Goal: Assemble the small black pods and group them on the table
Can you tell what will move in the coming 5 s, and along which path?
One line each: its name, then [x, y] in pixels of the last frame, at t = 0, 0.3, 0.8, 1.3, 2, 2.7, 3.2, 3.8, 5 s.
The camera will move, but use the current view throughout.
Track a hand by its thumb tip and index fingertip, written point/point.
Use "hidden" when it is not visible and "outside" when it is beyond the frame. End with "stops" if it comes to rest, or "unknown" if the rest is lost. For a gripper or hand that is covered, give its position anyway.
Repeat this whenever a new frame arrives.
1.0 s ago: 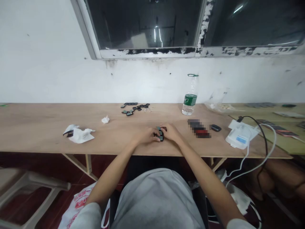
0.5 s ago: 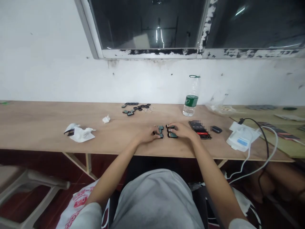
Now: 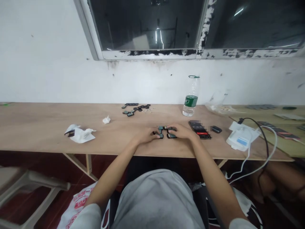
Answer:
small black pod: [168, 128] [168, 127] [168, 127] [168, 127] [176, 127] [165, 125] [163, 123] [162, 123] [168, 127]
left hand: [160, 136]/[161, 135] [156, 131]/[156, 131] [152, 128]/[151, 130] [148, 132]/[145, 133] [149, 132]/[146, 133] [156, 125]/[157, 126] [154, 125]/[160, 123] [156, 125]/[158, 123] [147, 133]/[148, 132]
right hand: [170, 131]/[166, 129] [175, 133]/[173, 132] [177, 130]/[176, 132] [181, 132]/[177, 132] [178, 128]/[178, 128] [166, 125]/[167, 123] [162, 124]/[164, 122] [163, 124]/[165, 122] [172, 129]/[167, 127]

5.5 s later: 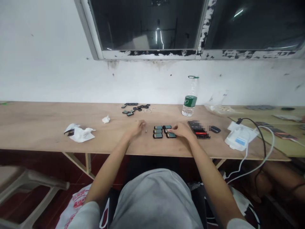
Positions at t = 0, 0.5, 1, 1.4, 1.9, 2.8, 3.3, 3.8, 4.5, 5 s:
small black pod: [169, 130] [169, 129] [165, 126] [162, 124] [162, 123] [170, 127] [170, 131] stops
small black pod: [171, 135] [171, 135] [171, 135] [171, 135] [171, 135] [171, 135] [171, 135] [168, 135] [163, 134] [161, 127]
left hand: [144, 124]/[146, 128] [143, 127]/[144, 128] [153, 124]/[154, 125] [157, 126]/[160, 126] [153, 126]/[161, 124] [143, 130]/[143, 129] [145, 132]/[146, 127] [140, 127]/[142, 128] [160, 132]/[161, 131] [159, 130]/[164, 126]
right hand: [167, 130]/[174, 134] [168, 129]/[172, 128] [164, 124]/[165, 124] [161, 123]/[162, 123] [161, 123]/[162, 122] [170, 126]/[171, 126] [170, 129]/[173, 130] unknown

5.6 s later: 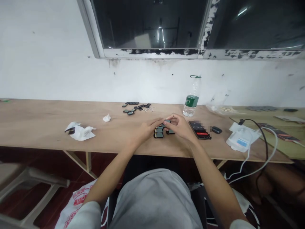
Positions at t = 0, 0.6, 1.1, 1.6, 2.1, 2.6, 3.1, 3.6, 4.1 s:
small black pod: [166, 122] [166, 121] [172, 129] [173, 135] stops
small black pod: [159, 135] [159, 135] [159, 135] [159, 135] [159, 135] [158, 137] [157, 138] [157, 133] [158, 127]
left hand: [154, 126]/[165, 121] [157, 123]/[162, 120] [137, 130]/[143, 124] [141, 130]/[143, 125] [141, 127]/[143, 126] [139, 126]/[140, 127] [139, 127]/[141, 127] [149, 128]/[151, 129] [152, 127]/[158, 124]
right hand: [163, 123]/[167, 122] [164, 122]/[167, 121] [172, 130]/[174, 129] [171, 137]/[177, 133] [171, 131]/[176, 132] [159, 139]/[158, 140] [158, 140]/[158, 140] [157, 133]/[156, 131] [158, 125]/[159, 123]

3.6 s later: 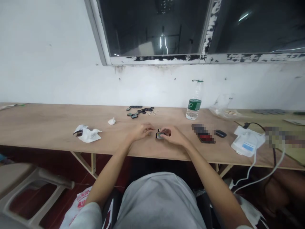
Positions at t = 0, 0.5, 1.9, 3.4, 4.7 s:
small black pod: [160, 135] [161, 130] [162, 140] stops
small black pod: [161, 134] [161, 134] [161, 134] [162, 134] [162, 127]
left hand: [153, 130]/[154, 131] [156, 130]/[161, 127] [142, 135]/[145, 130] [144, 131]/[147, 129] [158, 127]/[162, 125]
right hand: [161, 136]/[160, 134] [161, 127]/[162, 126] [163, 139]/[162, 139] [166, 136]/[162, 132] [164, 127]/[162, 125]

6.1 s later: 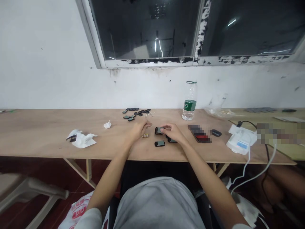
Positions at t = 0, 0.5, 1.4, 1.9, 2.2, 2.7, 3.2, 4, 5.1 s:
small black pod: [160, 130] [160, 136] [158, 138] stops
left hand: [149, 125]/[151, 125] [140, 136]/[141, 133] [139, 132]/[141, 133] [139, 133]/[142, 132] [139, 132]/[142, 131] [140, 131]/[143, 132] [139, 131]/[143, 131] [153, 130]/[158, 129] [153, 128]/[157, 127]
right hand: [160, 130]/[160, 128] [161, 135]/[160, 135] [165, 135]/[161, 135] [165, 136]/[160, 132] [165, 134]/[160, 133] [163, 131]/[160, 128] [162, 130]/[159, 128] [159, 130]/[157, 129] [161, 127]/[160, 126]

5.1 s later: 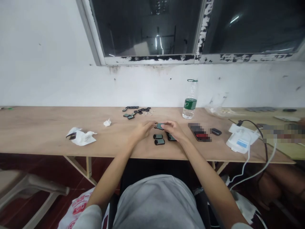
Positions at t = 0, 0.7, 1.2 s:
left hand: [153, 126]/[157, 126] [142, 123]/[143, 125] [136, 135]/[140, 130]

